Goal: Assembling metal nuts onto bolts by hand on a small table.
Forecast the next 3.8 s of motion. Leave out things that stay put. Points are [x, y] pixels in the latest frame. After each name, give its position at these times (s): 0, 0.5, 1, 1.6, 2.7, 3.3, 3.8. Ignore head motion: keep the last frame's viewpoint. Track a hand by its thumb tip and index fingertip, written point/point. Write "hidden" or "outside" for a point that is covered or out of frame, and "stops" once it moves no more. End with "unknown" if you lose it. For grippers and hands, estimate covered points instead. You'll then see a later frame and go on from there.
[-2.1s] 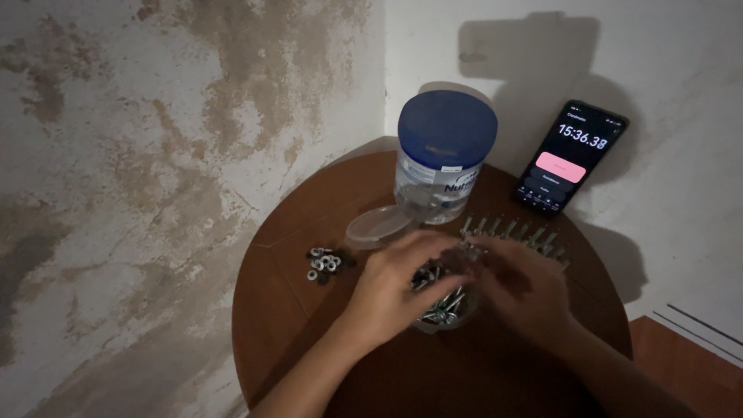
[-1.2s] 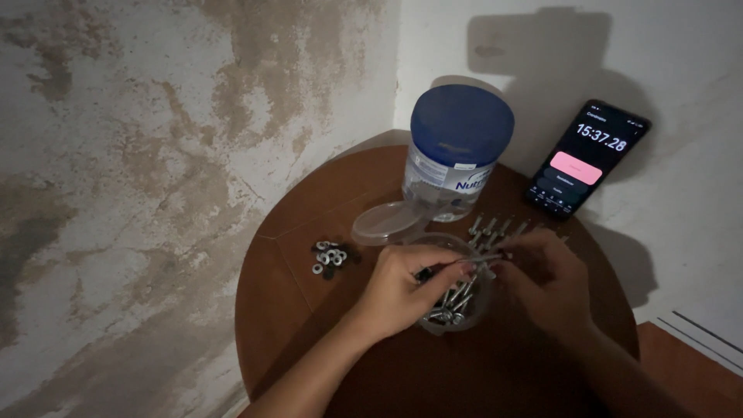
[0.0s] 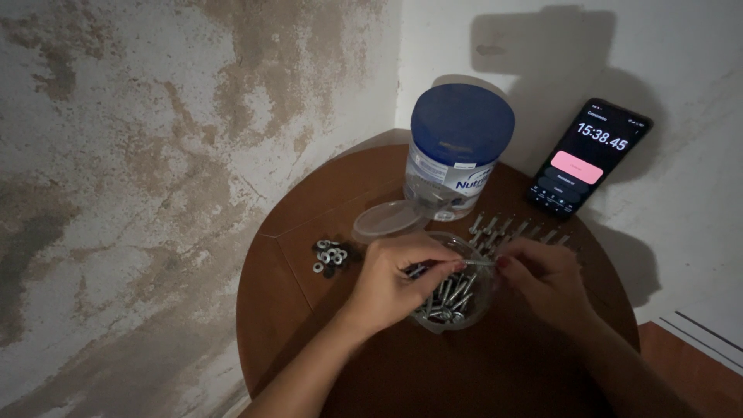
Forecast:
right hand: [504, 256]/[493, 261] [501, 266]/[494, 237] [502, 259]/[491, 263] [499, 267]/[496, 245] [495, 268]/[495, 249] [496, 266]/[491, 248] [501, 264]/[488, 257]

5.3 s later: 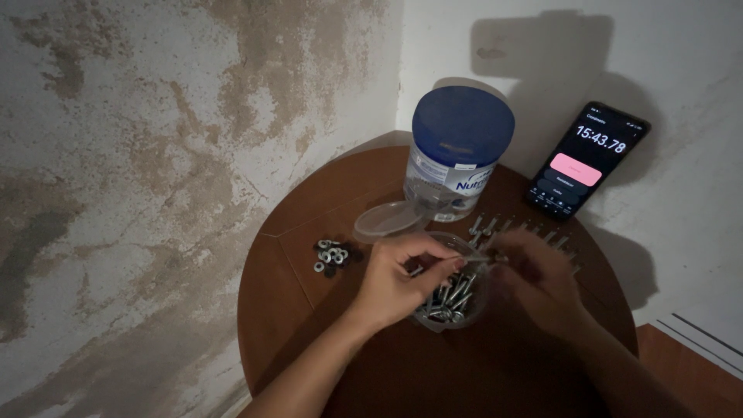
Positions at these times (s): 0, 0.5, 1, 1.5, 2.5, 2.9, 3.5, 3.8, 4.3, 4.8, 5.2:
right hand: [496, 262]/[485, 253] [493, 261]/[491, 244] [501, 257]/[485, 267] [493, 266]/[491, 247] [494, 269]/[492, 246] [502, 260]/[491, 267] [488, 270]/[490, 247] [495, 269]/[488, 258] [489, 269]/[485, 246] stops

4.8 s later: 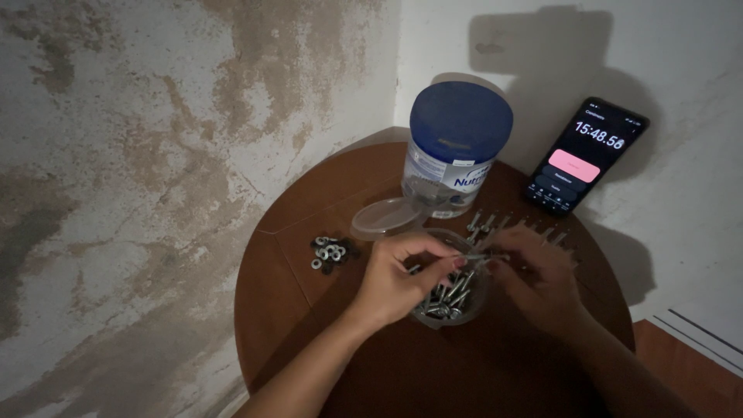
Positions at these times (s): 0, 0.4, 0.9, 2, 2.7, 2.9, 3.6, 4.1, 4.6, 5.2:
right hand: [492, 260]/[489, 249] [486, 266]/[486, 246] [488, 265]/[488, 245] [491, 265]/[487, 245] [483, 271]/[484, 241] [486, 268]/[487, 246] [485, 272]/[486, 246] [485, 273]/[483, 258] [496, 267]/[480, 266] [488, 267]/[483, 259]

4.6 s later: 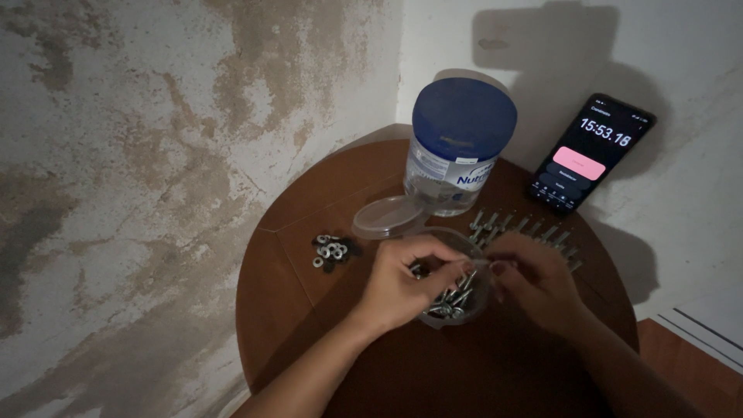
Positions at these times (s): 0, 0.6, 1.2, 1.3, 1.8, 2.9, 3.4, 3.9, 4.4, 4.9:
right hand: [499, 265]/[483, 264] [491, 266]/[486, 257] [485, 270]/[486, 242] [486, 268]/[486, 245] [496, 263]/[483, 281] [492, 262]/[482, 248] [486, 271]/[485, 248] [490, 267]/[478, 255] [485, 271]/[481, 251] [484, 272]/[481, 248]

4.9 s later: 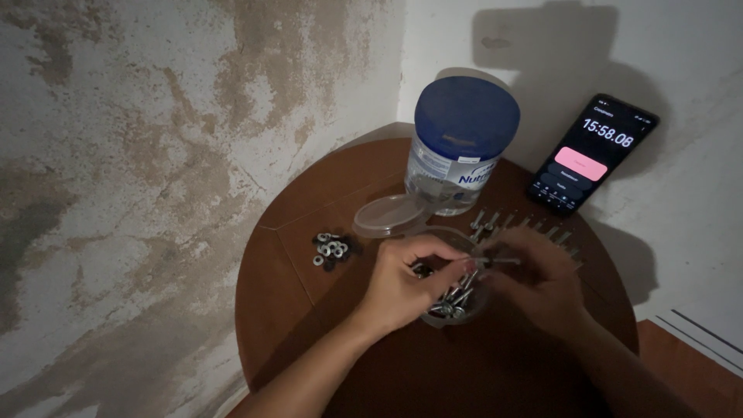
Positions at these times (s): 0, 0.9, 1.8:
right hand: [487, 271]/[483, 248] [497, 267]/[484, 264] [483, 275]/[481, 250]

